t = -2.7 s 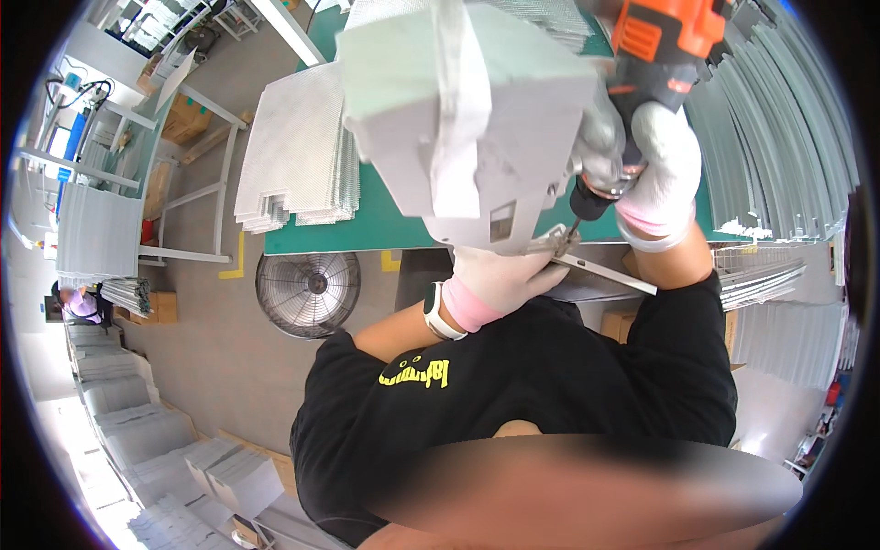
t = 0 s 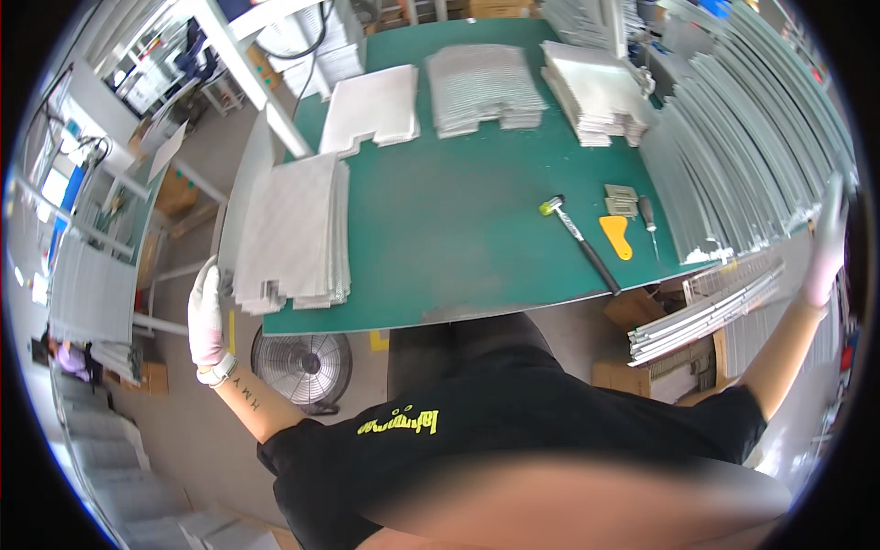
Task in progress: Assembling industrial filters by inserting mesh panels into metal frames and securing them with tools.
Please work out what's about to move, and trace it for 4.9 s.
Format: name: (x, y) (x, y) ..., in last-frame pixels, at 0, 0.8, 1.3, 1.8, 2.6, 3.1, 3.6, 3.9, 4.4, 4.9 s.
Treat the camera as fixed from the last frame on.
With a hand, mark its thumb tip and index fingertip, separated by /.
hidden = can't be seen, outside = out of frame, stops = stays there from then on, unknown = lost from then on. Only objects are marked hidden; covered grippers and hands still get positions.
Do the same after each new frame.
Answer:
notched mesh sheet: (373, 107) (373, 107) (372, 109) (376, 109) (392, 82) (438, 198) (438, 209) (441, 222) stops
left hand: (219, 280)/(220, 270) (364, 144)/(356, 141) (347, 141)/(329, 141) (353, 132)/(330, 129) (322, 104)/(326, 98) (379, 251)/(370, 232) (417, 280)/(397, 255) (425, 284)/(406, 261) stops
right hand: (812, 171)/(816, 153) (504, 250)/(494, 223) (501, 252)/(489, 225) unknown

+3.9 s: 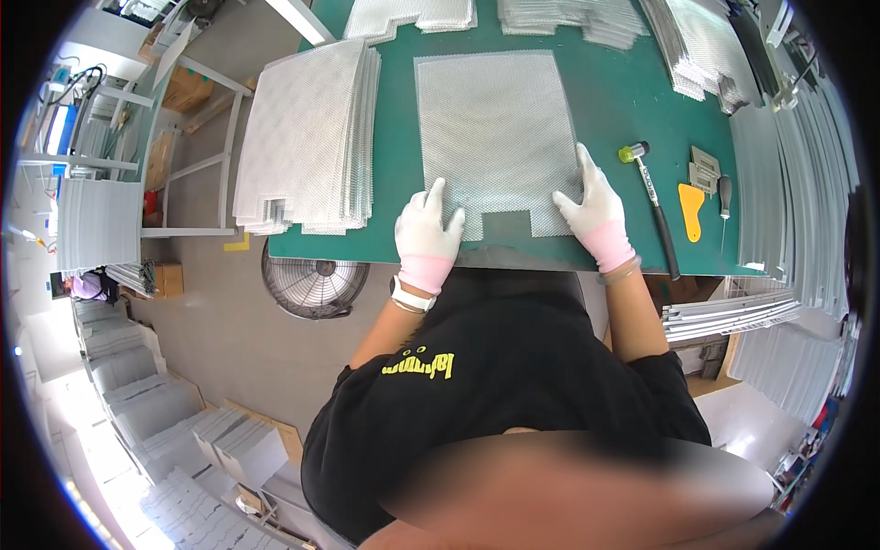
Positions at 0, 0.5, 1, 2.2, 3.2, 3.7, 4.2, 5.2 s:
corrugated notched mesh sheet: (571, 14) (571, 14) (571, 14) (548, 20) (496, 140) stops
left hand: (461, 212)/(441, 180) (459, 211)/(438, 180) (457, 210)/(443, 175) (412, 185)/(415, 141) (452, 183)/(420, 145) (454, 183)/(425, 148) (451, 186)/(425, 154) (449, 188)/(436, 157)
right hand: (558, 193)/(581, 144) (557, 196)/(572, 156) (577, 137)/(590, 122) (646, 82)/(656, 51) (562, 206)/(567, 173) (560, 207)/(567, 173) (560, 207)/(571, 171) (584, 205)/(588, 179)

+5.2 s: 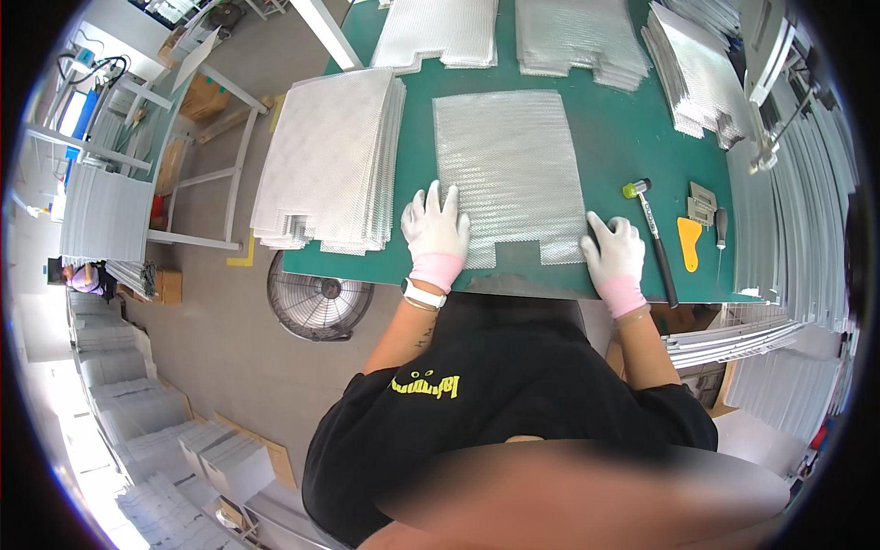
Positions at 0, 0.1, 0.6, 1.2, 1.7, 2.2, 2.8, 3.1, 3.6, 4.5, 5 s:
notched mesh sheet: (440, 30) (440, 30) (440, 30) (439, 22) (426, 24) outside (501, 191) (509, 191) (508, 173) (504, 175) (511, 181)
left hand: (464, 218)/(453, 188) (463, 219)/(452, 188) (471, 218)/(461, 186) (479, 220)/(460, 185) (464, 265)/(445, 220) (467, 269)/(458, 232) (435, 253)/(409, 207) (456, 234)/(426, 192) (459, 209)/(447, 177) (458, 211)/(445, 182) (453, 216)/(458, 182)
right hand: (589, 238)/(594, 215) (607, 236)/(608, 214) (567, 233)/(581, 193) (461, 49)/(479, 39) (451, 18)/outside outside (600, 247)/(597, 221) (586, 249)/(590, 220) (578, 230)/(584, 203) (570, 234)/(576, 211) (672, 112)/(691, 108)

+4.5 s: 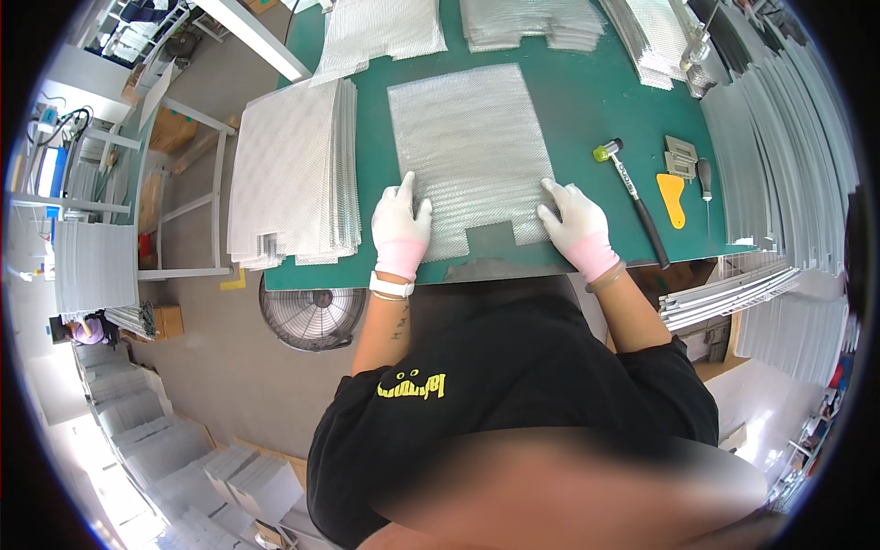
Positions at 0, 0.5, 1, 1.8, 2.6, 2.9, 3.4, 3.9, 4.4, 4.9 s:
coarse notched mesh panel: (663, 30) (644, 22) (650, 21) (458, 174) (469, 170) (471, 168) (480, 170) (485, 219) (478, 202) (478, 201)
grey plastic latch: (681, 147) (681, 147) (681, 147) (681, 147) (681, 147) (681, 147) (636, 186) (573, 236) (508, 282) (507, 284)
left hand: (426, 202)/(409, 174) (423, 208)/(423, 173) (429, 214)/(395, 173) (431, 240)/(398, 204) (455, 219)/(415, 184) (454, 218)/(416, 184) (445, 216)/(416, 170) (482, 314)/(484, 311) (467, 271)/(479, 270) (469, 274)/(479, 289)
right hand: (544, 207)/(548, 182) (635, 67)/(655, 60) (678, 29)/(707, 37) (573, 230)/(585, 172) (549, 207)/(552, 179) (549, 208)/(551, 181) (634, 145)/(646, 133) (697, 135)/(699, 133) (517, 284)/(505, 276) (514, 282)/(508, 277)

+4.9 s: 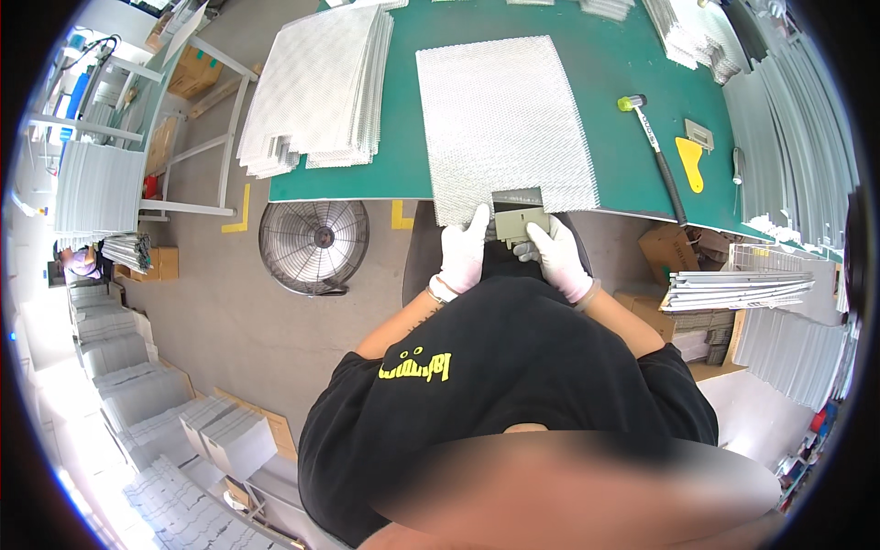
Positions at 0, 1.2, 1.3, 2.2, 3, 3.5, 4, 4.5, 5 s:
coarse notched mesh panel: (503, 124) (504, 126) (503, 126) (518, 154) (532, 102) (522, 83) stops
grey plastic latch: (521, 224) (514, 223) (513, 222) (566, 240) (546, 175) (525, 141) stops
foldable metal frame strip: hidden hidden hidden hidden (733, 294) (713, 275) (561, 319) (529, 336) (526, 307)
left hand: (483, 209)/(491, 228) (497, 217)/(506, 221) (498, 217)/(506, 219) (569, 222)/(578, 180) (536, 182)/(554, 150) (586, 285)/(601, 249) (217, 186)/(221, 178) (393, 120)/(459, 133) (516, 194)/(494, 163)
right hand: (529, 223)/(522, 219) (548, 207)/(543, 216) (546, 207)/(541, 214) (584, 217)/(568, 214) (685, 291)/(693, 299) (644, 249)/(630, 262) (774, 314)/(772, 299) (761, 82)/(749, 59) (591, 85)/(579, 91)

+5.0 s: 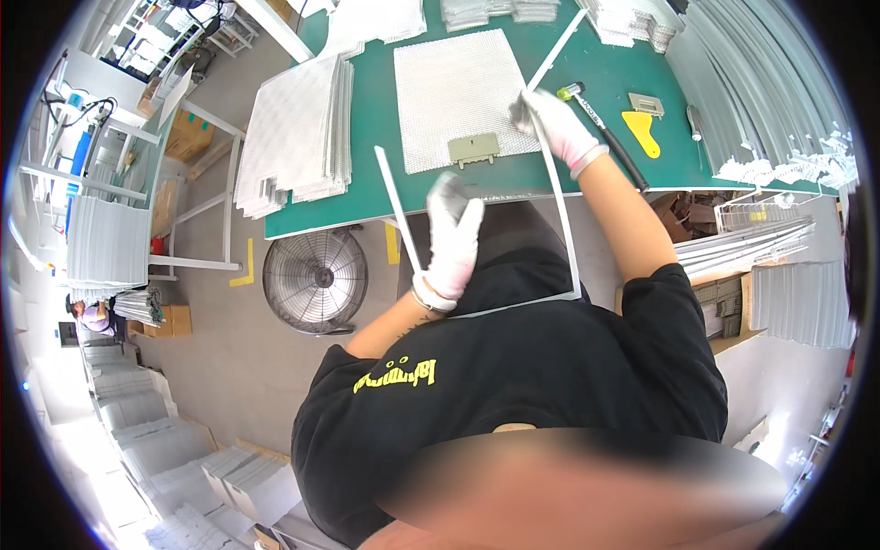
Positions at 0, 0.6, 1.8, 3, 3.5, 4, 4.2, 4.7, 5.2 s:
coarse notched mesh panel: (462, 99) (473, 126) (463, 90) (464, 80) (462, 79) (467, 86) (473, 79) (489, 71) (392, 40)
grey plastic latch: (473, 147) (468, 186) (460, 135) (464, 128) (462, 123) (477, 130) (485, 122) (503, 123) (442, 177)
foldable metal frame strip: (512, 307) (539, 306) (574, 311) (567, 304) (563, 306) (576, 305) (574, 302) (596, 288) (509, 316)
left hand: (474, 198)/(453, 176) (517, 188)/(537, 199) (525, 124)/(529, 118) (531, 113)/(535, 108) (524, 111)/(531, 108) (534, 143)/(543, 135) (457, 155)/(452, 142) (420, 139)/(414, 114) (329, 220)/(316, 211)
right hand: (529, 87)/(521, 96) (548, 195)/(556, 159) (564, 194)/(560, 170) (557, 196)/(562, 171) (551, 197)/(559, 169) (534, 112)/(533, 107) (540, 111)/(542, 111) (577, 121)/(579, 115) (544, 144)/(529, 102)

